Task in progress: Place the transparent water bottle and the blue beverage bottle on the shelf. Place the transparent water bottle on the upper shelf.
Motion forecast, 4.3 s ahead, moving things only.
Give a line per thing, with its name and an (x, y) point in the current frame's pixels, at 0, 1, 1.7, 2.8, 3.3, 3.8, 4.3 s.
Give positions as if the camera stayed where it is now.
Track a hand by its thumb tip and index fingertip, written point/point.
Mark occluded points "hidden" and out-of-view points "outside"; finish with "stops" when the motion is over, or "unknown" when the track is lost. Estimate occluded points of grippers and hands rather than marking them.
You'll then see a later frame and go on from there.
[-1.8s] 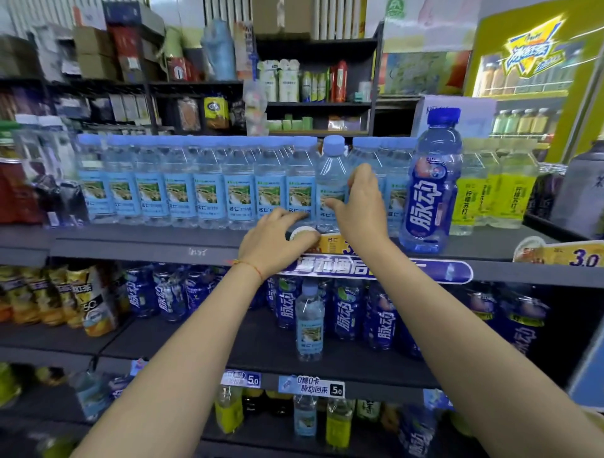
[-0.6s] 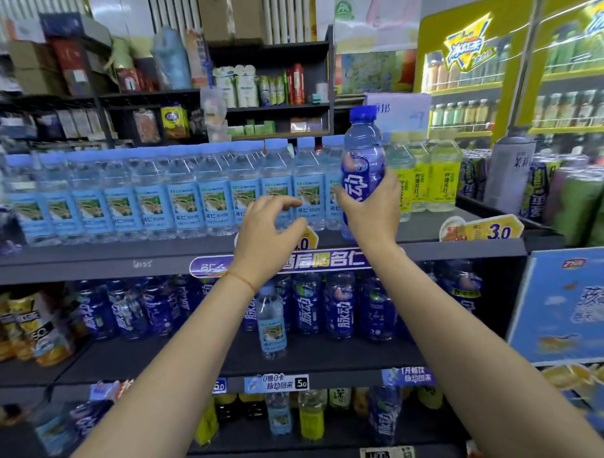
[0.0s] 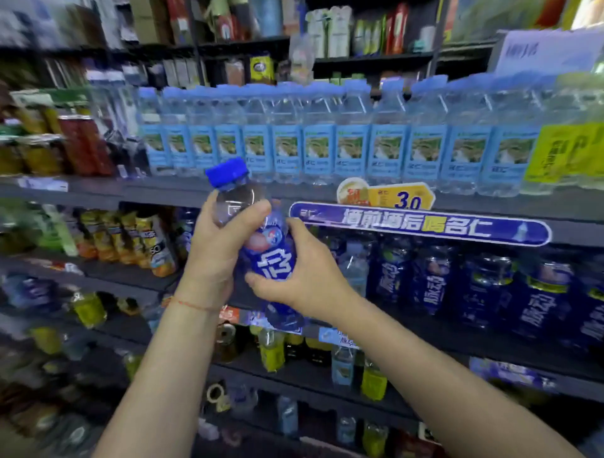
dark blue Mizone beverage bottle: (264, 246) (264, 243) (253, 238) stops
clear water bottle with light blue label: (354, 269) (354, 269) (348, 278) (80, 144) (141, 135) (135, 134) (139, 151)
left hand: (273, 209)/(259, 191) (262, 264)/(260, 246) (303, 274)/(310, 271) (80, 160)/(76, 131) (131, 157)/(140, 146) (136, 162)/(141, 147) (127, 245)/(129, 251)
right hand: (249, 280)/(267, 239) (277, 262)/(286, 248) (340, 266)/(377, 261) (84, 186)/(106, 161) (133, 161)/(166, 145) (132, 166)/(154, 153) (145, 250)/(148, 247)

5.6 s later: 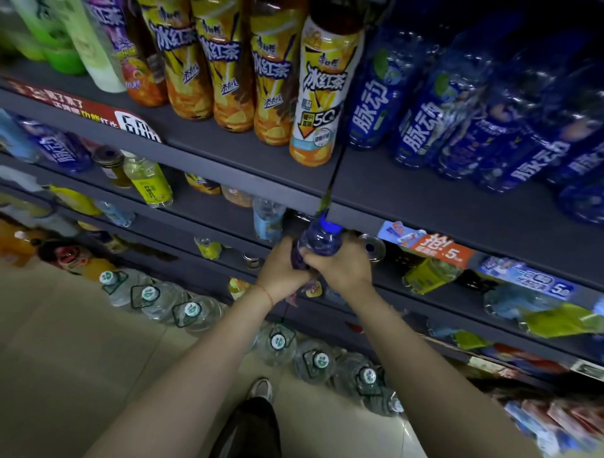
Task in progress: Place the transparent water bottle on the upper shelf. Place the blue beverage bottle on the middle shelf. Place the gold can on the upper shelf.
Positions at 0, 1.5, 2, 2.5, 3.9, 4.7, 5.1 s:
dark blue Mizone beverage bottle: (318, 241) (601, 169) (600, 161) (600, 161) (600, 161) (600, 161) hidden
gold Red Bull can: (371, 251) (371, 251) (371, 251) (371, 251) (415, 327) outside hidden
left hand: (317, 274)/(309, 251) (593, 231)/(584, 184) (570, 234)/(587, 215) (402, 317)/(415, 323) (442, 349)/(454, 347) unknown
right hand: (298, 248)/(318, 256) (569, 201)/outside (593, 226)/(580, 215) (428, 324)/(425, 329) (500, 319)/(456, 325) unknown

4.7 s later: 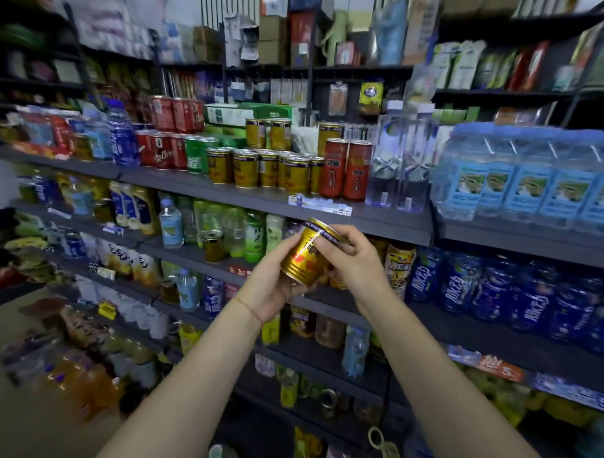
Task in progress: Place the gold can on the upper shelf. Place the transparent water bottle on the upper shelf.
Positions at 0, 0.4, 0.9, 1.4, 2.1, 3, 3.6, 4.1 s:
gold Red Bull can: (311, 253) (284, 170) (263, 175) (268, 169) stops
gold Red Bull can: (213, 246) (213, 246) (213, 246) (213, 246) (217, 243) (199, 151) (229, 128) (231, 133)
left hand: (303, 236)/(317, 241) (262, 189)/(264, 188) (250, 202)/(250, 187) (233, 212)/(240, 192) (215, 245)/(212, 239) (192, 160)/(187, 136) (224, 167)/(217, 154) (224, 169)/(219, 156)
right hand: (317, 240)/(322, 232) (278, 160)/(290, 149) (253, 166)/(267, 156) (258, 171)/(260, 151) (207, 240)/(217, 227) (174, 153)/(192, 142) (210, 123)/(230, 117) (213, 126)/(237, 119)

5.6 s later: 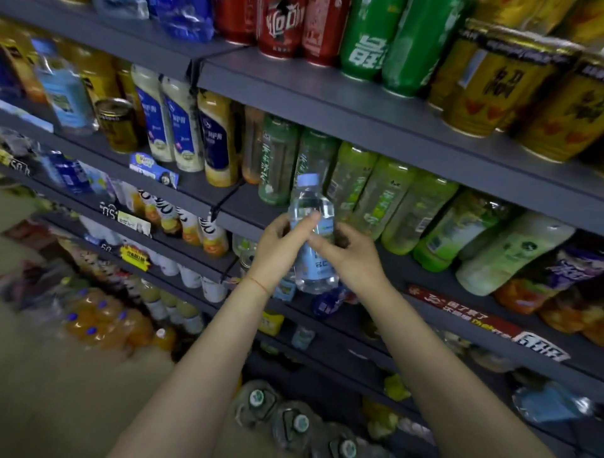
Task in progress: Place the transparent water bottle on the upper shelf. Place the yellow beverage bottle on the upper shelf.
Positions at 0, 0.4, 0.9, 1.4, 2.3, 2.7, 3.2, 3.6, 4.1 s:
clear water bottle with light blue label: (312, 234) (420, 329) hidden hidden outside hidden hidden hidden hidden
left hand: (317, 216)/(316, 221) (410, 285)/(412, 300) outside unknown
right hand: (309, 233)/(312, 227) (436, 314)/(414, 317) outside unknown

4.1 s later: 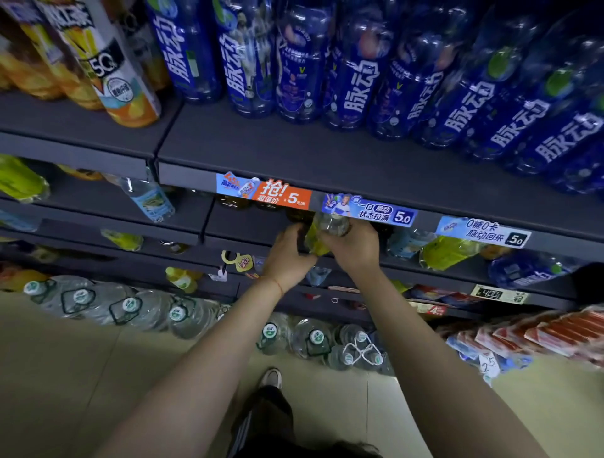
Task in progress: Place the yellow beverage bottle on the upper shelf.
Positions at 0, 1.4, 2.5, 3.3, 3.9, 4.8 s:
yellow-label beverage bottle: (324, 233) hidden outside hidden hidden hidden
yellow-label beverage bottle: (448, 251) (448, 251) (448, 251) (448, 251) (451, 251) outside

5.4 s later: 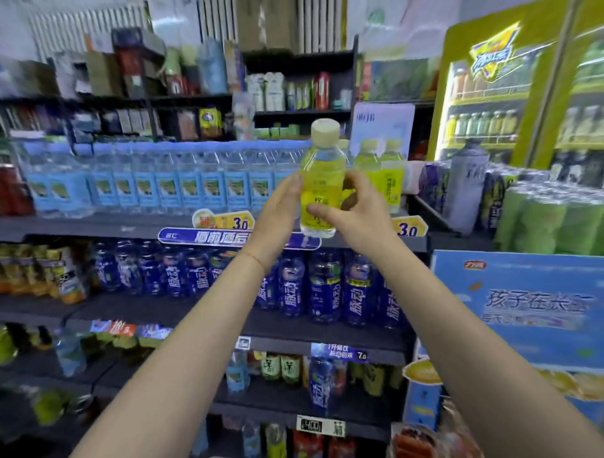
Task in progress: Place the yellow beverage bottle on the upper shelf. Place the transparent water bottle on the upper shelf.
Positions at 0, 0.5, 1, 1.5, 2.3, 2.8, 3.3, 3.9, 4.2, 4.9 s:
yellow-label beverage bottle: (322, 179) (396, 164) (393, 180) stops
clear water bottle with light blue label: (237, 372) (237, 372) (237, 372) (237, 372) (237, 372) (232, 374) (204, 399) (293, 219) (319, 170) (311, 182)
left hand: (303, 174)/(319, 175) (372, 193)/(366, 197) (371, 195)/(365, 200) (342, 202)/(345, 207) (218, 395)/(219, 404) (207, 389)/(211, 389) (222, 394)/(220, 382) (318, 243)/(295, 207) (306, 200)/(298, 178) (305, 200)/(298, 184)
right hand: (307, 205)/(328, 183) (382, 173)/(399, 170) (386, 187)/(394, 187) (388, 172)/(385, 169) (235, 378)/(240, 370) (222, 371)/(236, 367) (199, 377)/(205, 365) (301, 253)/(297, 220) (306, 192)/(320, 174) (303, 191)/(313, 188)

